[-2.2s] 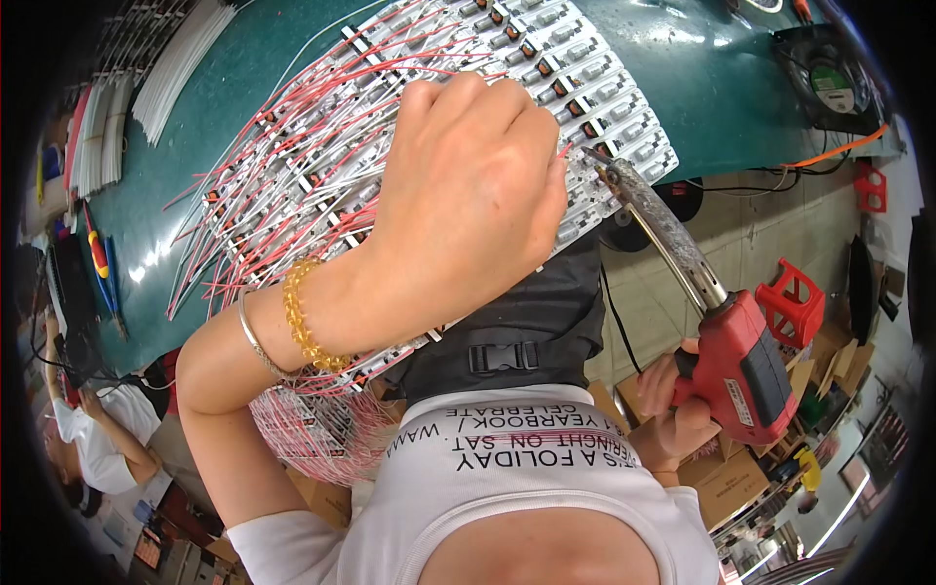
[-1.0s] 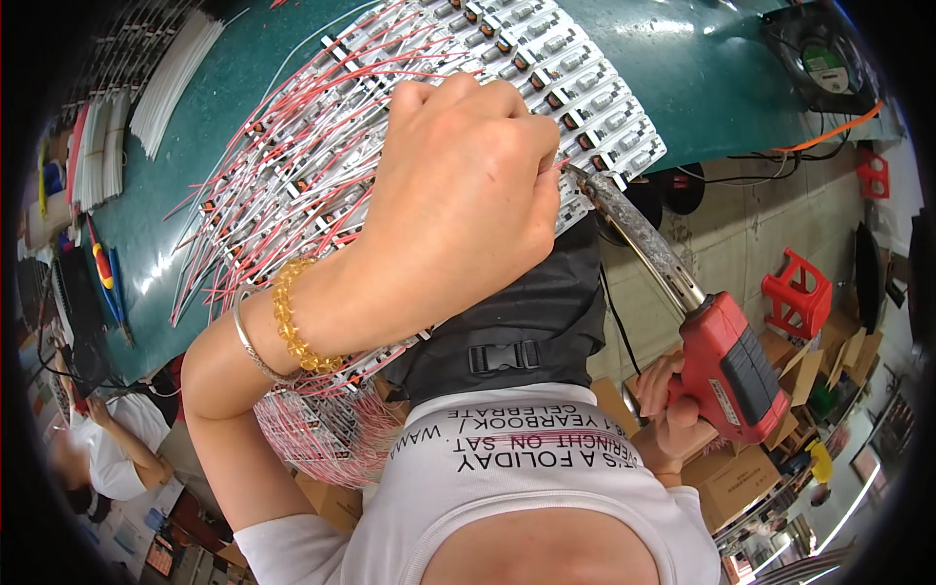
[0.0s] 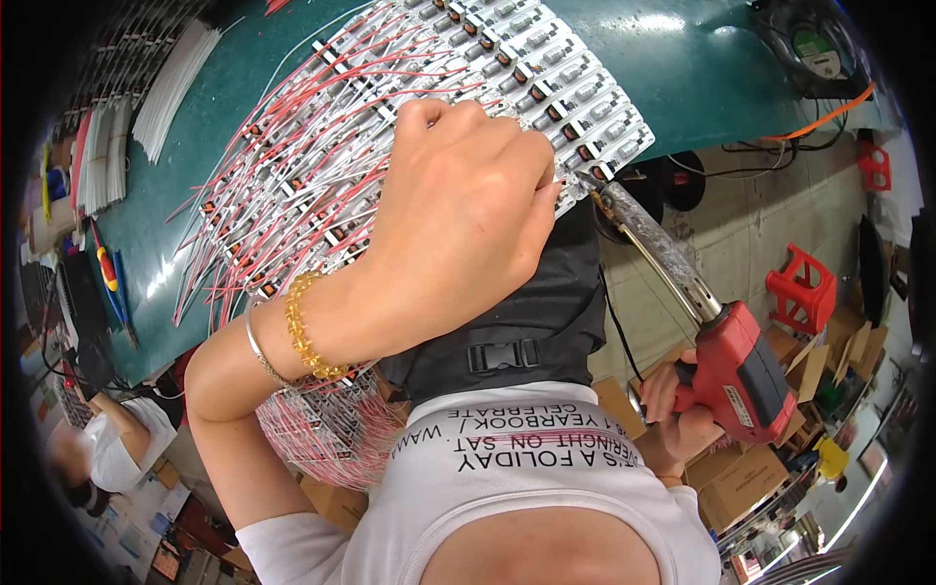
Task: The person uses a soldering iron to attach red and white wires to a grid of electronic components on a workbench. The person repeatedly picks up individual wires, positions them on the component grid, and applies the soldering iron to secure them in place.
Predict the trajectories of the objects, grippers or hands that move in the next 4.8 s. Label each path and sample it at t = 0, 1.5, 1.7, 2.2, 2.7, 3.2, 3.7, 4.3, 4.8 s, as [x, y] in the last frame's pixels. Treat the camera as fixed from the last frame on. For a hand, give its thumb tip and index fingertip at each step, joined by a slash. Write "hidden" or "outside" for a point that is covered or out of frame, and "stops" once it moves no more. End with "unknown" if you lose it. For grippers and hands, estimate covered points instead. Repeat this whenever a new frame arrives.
red soldering gun: [727, 348] [755, 225] [754, 232] [752, 268] [745, 362] [723, 347] [738, 351] [772, 268] [792, 243]
red wire: hidden hidden hidden outside [567, 228] [536, 230] [540, 229] [484, 280] [484, 280]
left hand: [543, 188]/[532, 194] outside outside outside [544, 251]/[551, 247] [515, 244]/[521, 244] [519, 246]/[526, 246] [354, 118]/[294, 64] [386, 40]/[344, 55]
right hand: [706, 431]/[690, 336] [726, 281]/[712, 228] [723, 287]/[712, 234] [737, 320]/[717, 263] [721, 429]/[706, 334] [703, 421]/[682, 341] [711, 423]/[695, 338] [760, 323]/[730, 255] [777, 287]/[754, 230]

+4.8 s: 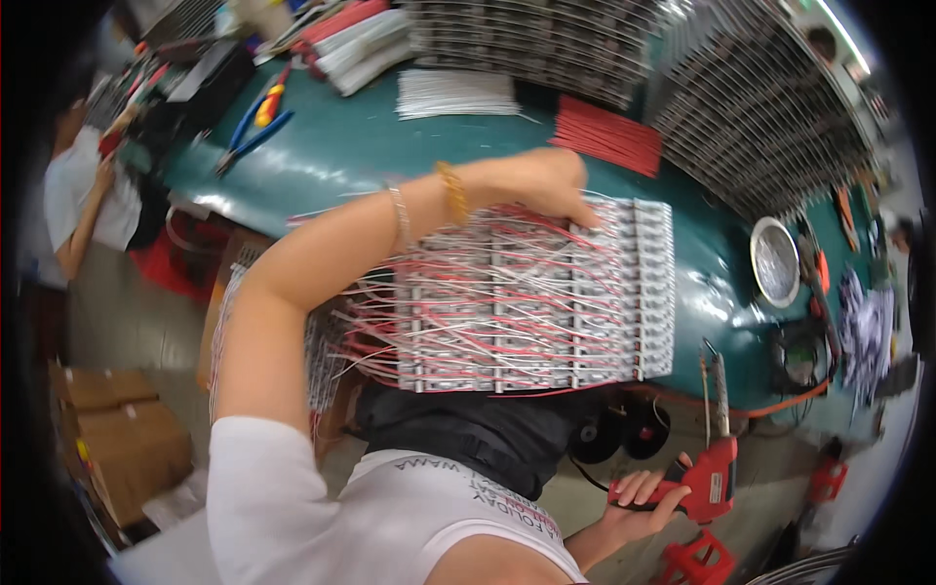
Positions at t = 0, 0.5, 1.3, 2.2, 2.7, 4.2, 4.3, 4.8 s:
red soldering gun: [714, 468] [749, 428] [750, 382] [746, 416] [721, 458] [720, 431] [728, 446] [711, 368]
component grid panel with red and white wires: [526, 297] [305, 281] [238, 341] stops
white component grid panel: outside outside outside outside [625, 281] [658, 280] stops
small bunch of white wires: hidden hidden hidden hidden hidden [477, 88] [477, 103] [464, 139]
left hand: [592, 231]/[559, 209] [203, 222]/[218, 212] [208, 225]/[208, 225] outside [567, 318]/[575, 290] [458, 94]/[467, 90] [450, 111]/[466, 103] [497, 161]/[499, 154]
right hand: [693, 490]/[692, 456] [732, 446]/[692, 459] [727, 397]/[725, 369] [719, 431]/[721, 396] [689, 431]/[716, 431] [669, 414]/[674, 405] [671, 408]/[673, 399] [659, 349]/[661, 350]

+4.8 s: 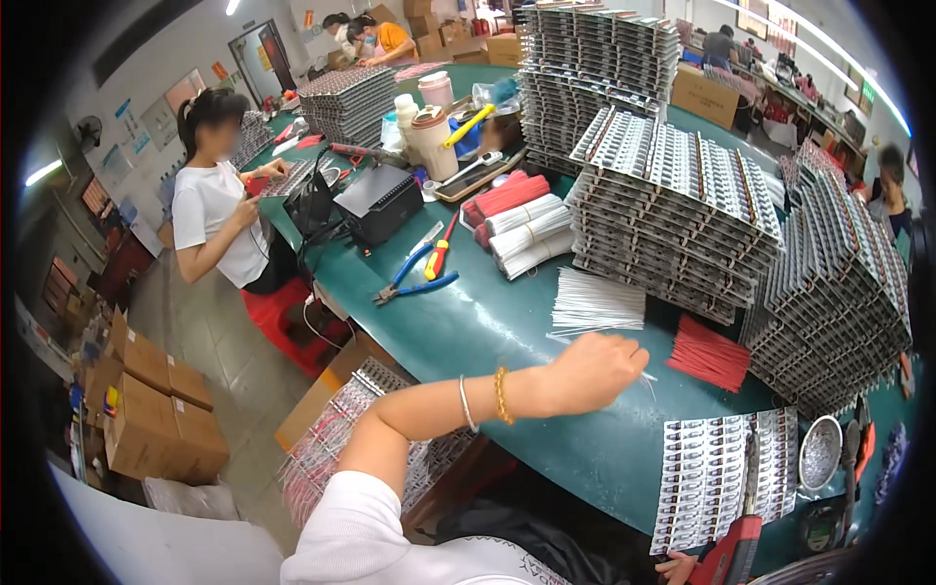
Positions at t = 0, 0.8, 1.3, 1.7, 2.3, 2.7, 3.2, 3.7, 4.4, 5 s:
red soldering gun: [736, 544] [710, 524] [699, 534] [700, 538] [713, 536] [705, 533] [709, 543] [708, 551] [692, 560] [696, 545]
small bunch of white wires: [600, 352] [616, 495] [619, 475] [625, 514] [612, 426] [615, 429] [615, 429] [631, 438] stops
left hand: [621, 375]/[624, 370] [627, 507]/[621, 498] [620, 474]/[617, 469] [625, 518]/[623, 515] [625, 423]/[616, 428] [626, 427]/[617, 431] [625, 429]/[617, 433] [639, 438]/[632, 441] stops
right hand: [701, 530]/[704, 529] [668, 530]/[672, 530] [646, 537]/[653, 536] [643, 539]/[649, 538] [679, 551]/[690, 531] [667, 552]/[674, 540] [663, 562]/[678, 546] [669, 574]/[679, 547] [642, 572]/[665, 557] [659, 562]/[668, 543]

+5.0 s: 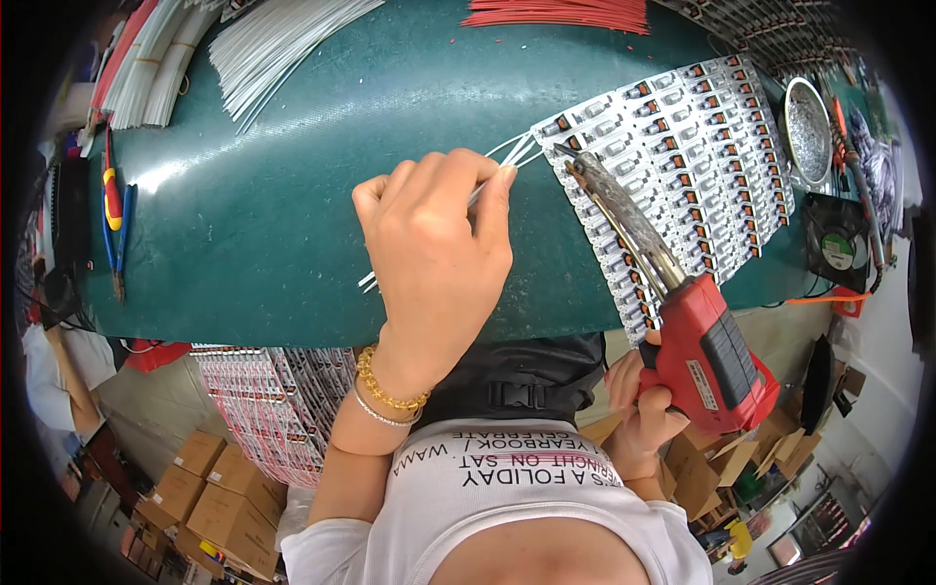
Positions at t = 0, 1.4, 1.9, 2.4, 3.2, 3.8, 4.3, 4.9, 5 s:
red soldering gun: [702, 333] [719, 351] [699, 348] [715, 359] [708, 372] [709, 380] [712, 380] [713, 400] [703, 396]
small bunch of white wires: [477, 193] [467, 181] [473, 189] [479, 196] [495, 208] [501, 230] [501, 226] [499, 252] [498, 252]
right hand: [656, 399]/[653, 321] [682, 421]/[670, 331] [649, 420]/[653, 343] [658, 428]/[668, 346] [667, 450]/[666, 362] [665, 440]/[663, 370] [669, 438]/[671, 364] [674, 460]/[667, 370] [672, 458]/[667, 376]

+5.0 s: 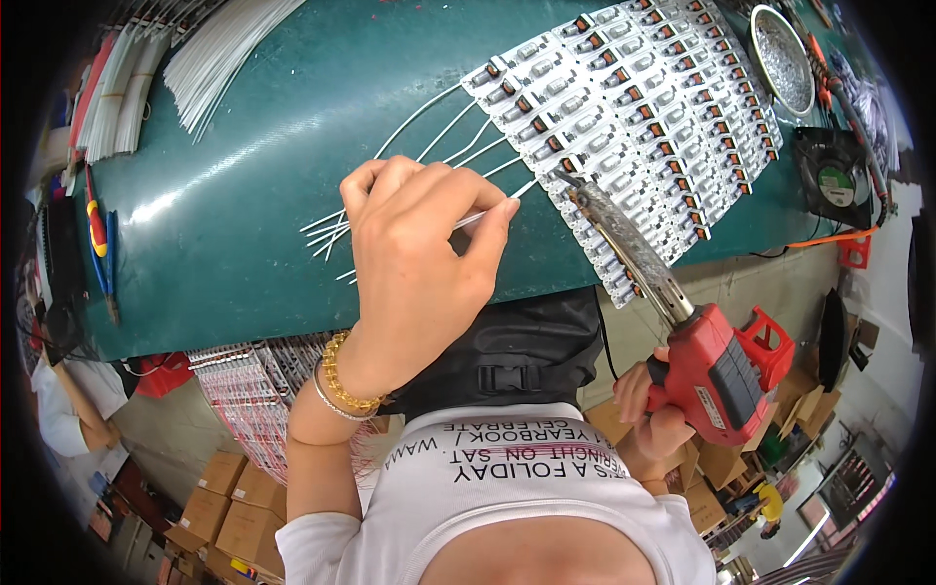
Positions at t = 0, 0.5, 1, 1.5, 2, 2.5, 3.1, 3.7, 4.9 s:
red soldering gun: [705, 354] [706, 354] [695, 353] [719, 358] [696, 371] [711, 369] [743, 319] [736, 340] [705, 385]
small bunch of white wires: [462, 222] [463, 222] [464, 222] [461, 213] [462, 208] [463, 199] [424, 178] stops
small bunch of white wires: hidden hidden hidden hidden hidden hidden hidden [286, 60] [486, 259]
right hand: [675, 428]/[663, 336] [659, 424]/[653, 345] [662, 422]/[647, 346] [674, 428]/[674, 338] [672, 440]/[655, 360] [670, 437]/[663, 344] [716, 375]/[705, 296] [708, 393]/[693, 314] [671, 454]/[664, 360]

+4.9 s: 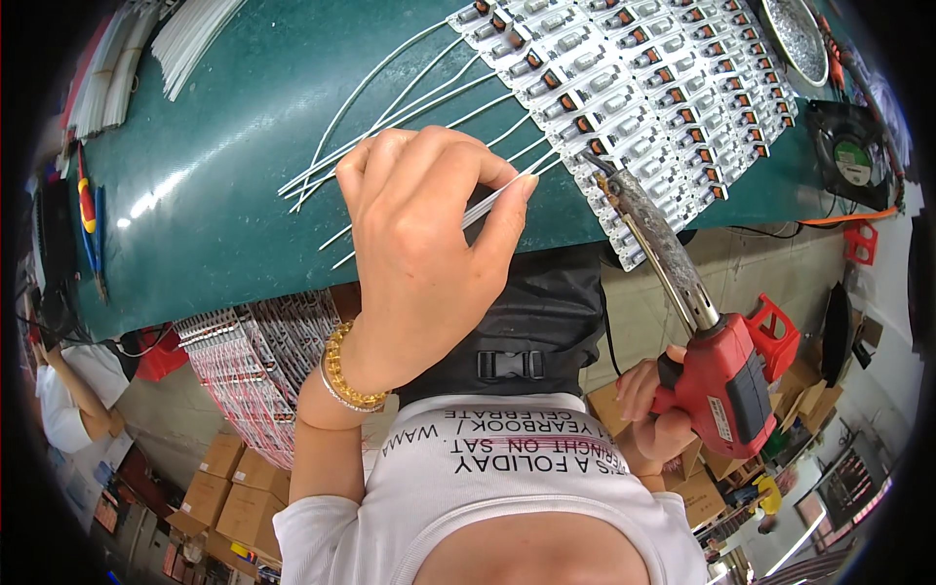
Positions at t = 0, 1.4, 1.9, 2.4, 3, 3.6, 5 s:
red soldering gun: [721, 366] [724, 357] [726, 372] [721, 368] [814, 360] [890, 382] [736, 399]
small bunch of white wires: [477, 211] [498, 232] [494, 232] [496, 232] [489, 236] [441, 238] [513, 246]
left hand: [509, 185]/[496, 185] [529, 209]/[517, 217] [527, 207]/[514, 215] [529, 209]/[516, 216] [521, 209]/[509, 221] [470, 220]/[469, 218] [550, 225]/[546, 229]
right hand: [683, 442]/[676, 337] [692, 422]/[662, 359] [682, 444]/[652, 355] [680, 434]/[662, 337] [775, 414]/[774, 313] [866, 423]/[879, 320] [699, 476]/[689, 378]

